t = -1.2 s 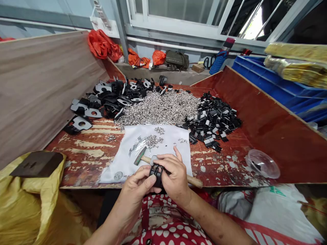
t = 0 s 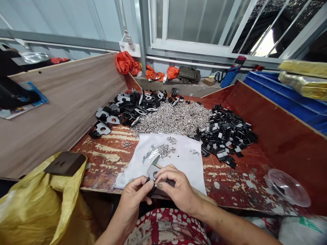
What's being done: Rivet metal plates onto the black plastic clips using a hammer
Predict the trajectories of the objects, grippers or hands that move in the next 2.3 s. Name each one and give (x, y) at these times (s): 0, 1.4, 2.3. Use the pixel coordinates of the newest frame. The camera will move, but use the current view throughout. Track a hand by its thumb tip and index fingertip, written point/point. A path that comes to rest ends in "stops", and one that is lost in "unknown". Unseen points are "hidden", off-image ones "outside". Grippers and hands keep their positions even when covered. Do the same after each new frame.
black plastic clip with holed metal plate: (152, 179) (135, 189) (132, 206)
small silver rivet pin: (155, 184) (131, 187) (136, 202)
left hand: (155, 180)/(152, 190) (132, 176)/(134, 181) (135, 210)/(130, 196)
right hand: (156, 182)/(154, 184) (137, 182)/(134, 186) (145, 203)/(141, 208)

